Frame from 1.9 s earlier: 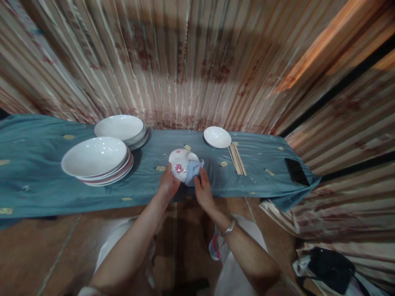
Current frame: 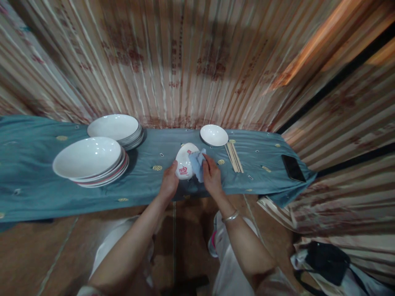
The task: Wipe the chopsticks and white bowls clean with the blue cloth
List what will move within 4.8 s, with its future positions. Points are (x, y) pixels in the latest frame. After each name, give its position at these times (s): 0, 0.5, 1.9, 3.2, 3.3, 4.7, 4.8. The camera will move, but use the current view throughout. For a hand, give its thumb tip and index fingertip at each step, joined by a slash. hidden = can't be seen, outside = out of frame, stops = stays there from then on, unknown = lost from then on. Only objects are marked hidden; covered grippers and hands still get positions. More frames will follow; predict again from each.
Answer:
white bowl with red markings: (186, 161) (181, 161) (175, 163) (188, 185) (188, 186) (185, 176) (184, 175)
blue cloth: (197, 164) (191, 169) (182, 170) (199, 166) (198, 165) (198, 169) (198, 169)
left hand: (175, 160)/(179, 158) (171, 158)/(177, 153) (169, 166)/(177, 162) (177, 166)/(178, 172) (178, 167)/(179, 173) (175, 158)/(178, 168) (174, 158)/(177, 168)
right hand: (206, 162)/(202, 154) (196, 171)/(194, 163) (188, 178)/(185, 164) (201, 167)/(196, 168) (201, 167)/(196, 168) unknown

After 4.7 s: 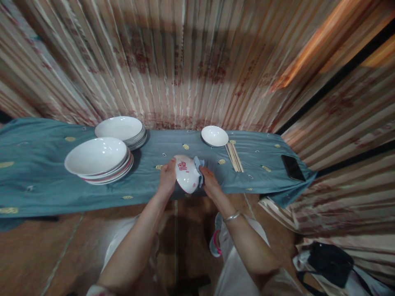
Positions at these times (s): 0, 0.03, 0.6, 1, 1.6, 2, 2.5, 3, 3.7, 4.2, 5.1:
white bowl with red markings: (186, 173) (186, 173) (190, 170) (191, 164) (199, 172) (203, 174) (198, 173) (194, 175) (201, 171) stops
blue cloth: (199, 168) (199, 168) (198, 186) (201, 185) (215, 157) (213, 163) (205, 163) (192, 163) (185, 178) (199, 187) (222, 191)
left hand: (177, 157)/(180, 166) (176, 156)/(179, 166) (194, 163)/(189, 173) (202, 173)/(197, 178) (208, 188)/(206, 188) (210, 194)/(209, 178) (202, 190)/(179, 165) (201, 191)/(186, 167) (200, 191)/(188, 171) (202, 191)/(188, 167) (201, 189)/(186, 165)

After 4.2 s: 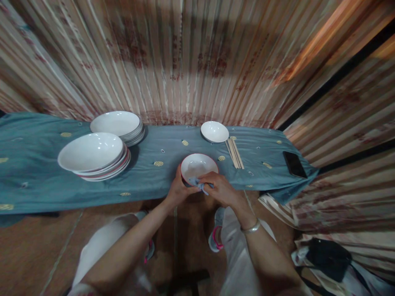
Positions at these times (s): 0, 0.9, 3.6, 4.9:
white bowl with red markings: (199, 169) (198, 170) (213, 131) (214, 132)
blue cloth: (197, 184) (222, 188) (214, 150) (135, 167)
left hand: (201, 188)/(187, 164) (200, 186)/(185, 162) (214, 141)/(199, 126) (50, 156)/(24, 154)
right hand: (204, 184)/(197, 185) (219, 174)/(219, 181) (217, 144)/(217, 139) (135, 158)/(130, 155)

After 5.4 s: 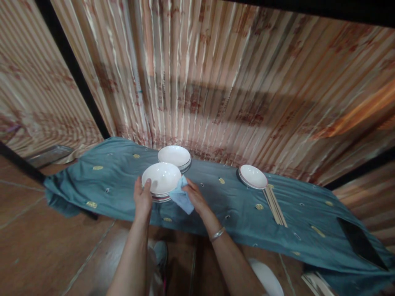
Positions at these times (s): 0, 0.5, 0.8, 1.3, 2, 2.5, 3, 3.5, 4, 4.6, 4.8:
blue cloth: (181, 196) (183, 195) (210, 202) (245, 216) (228, 204) (225, 201) (230, 189) (234, 193) (231, 206) (228, 216) (227, 217)
white bowl: (161, 178) (163, 176) (188, 172) (219, 196) (226, 204) (230, 206) stops
right hand: (183, 187)/(178, 177) (185, 186)/(181, 175) (214, 192)/(209, 176) (248, 207)/(243, 198) (234, 209)/(228, 200) (226, 211)/(220, 199) (231, 205)/(226, 190) (236, 208)/(230, 197) (236, 216)/(230, 214) (232, 223)/(224, 218) (229, 222)/(223, 216)

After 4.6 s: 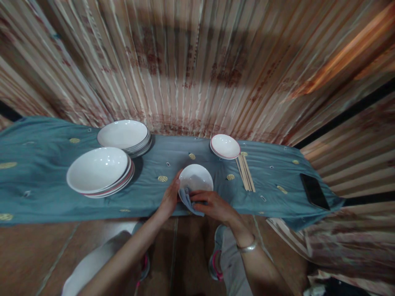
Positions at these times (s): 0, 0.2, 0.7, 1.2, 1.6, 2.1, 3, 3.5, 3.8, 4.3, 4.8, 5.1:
blue cloth: (188, 200) (187, 201) (184, 190) (188, 175) (193, 172) (197, 178) (193, 197) (191, 189) (192, 183) (195, 183) (198, 188) (198, 198)
left hand: (179, 178)/(183, 171) (180, 179)/(184, 172) (180, 179)/(184, 171) (184, 183)/(186, 174) (185, 184)/(187, 173) stops
right hand: (193, 206)/(184, 203) (189, 206)/(183, 201) (184, 193)/(180, 192) (190, 179)/(186, 176) (196, 174)/(192, 172) (200, 179)/(197, 177) (194, 198)/(189, 199) (191, 188)/(186, 187) (194, 182)/(189, 178) (199, 182)/(195, 180) (200, 191)/(200, 191) (199, 200)/(197, 200)

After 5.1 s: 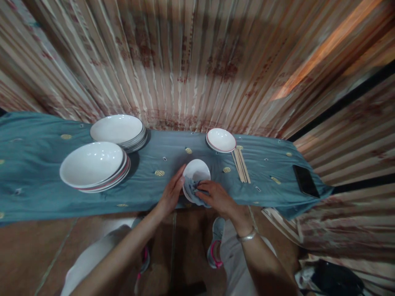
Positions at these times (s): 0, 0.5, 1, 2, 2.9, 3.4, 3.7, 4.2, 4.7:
blue cloth: (195, 190) (189, 195) (186, 178) (198, 168) (200, 180) (190, 191) (188, 181) (190, 174) (194, 178)
right hand: (196, 193)/(194, 192) (188, 197)/(185, 192) (187, 188)/(184, 170) (200, 181)/(200, 163) (203, 193)/(197, 184) (192, 197)/(185, 193) (188, 193)/(182, 183) (189, 187)/(187, 172) (199, 188)/(193, 183)

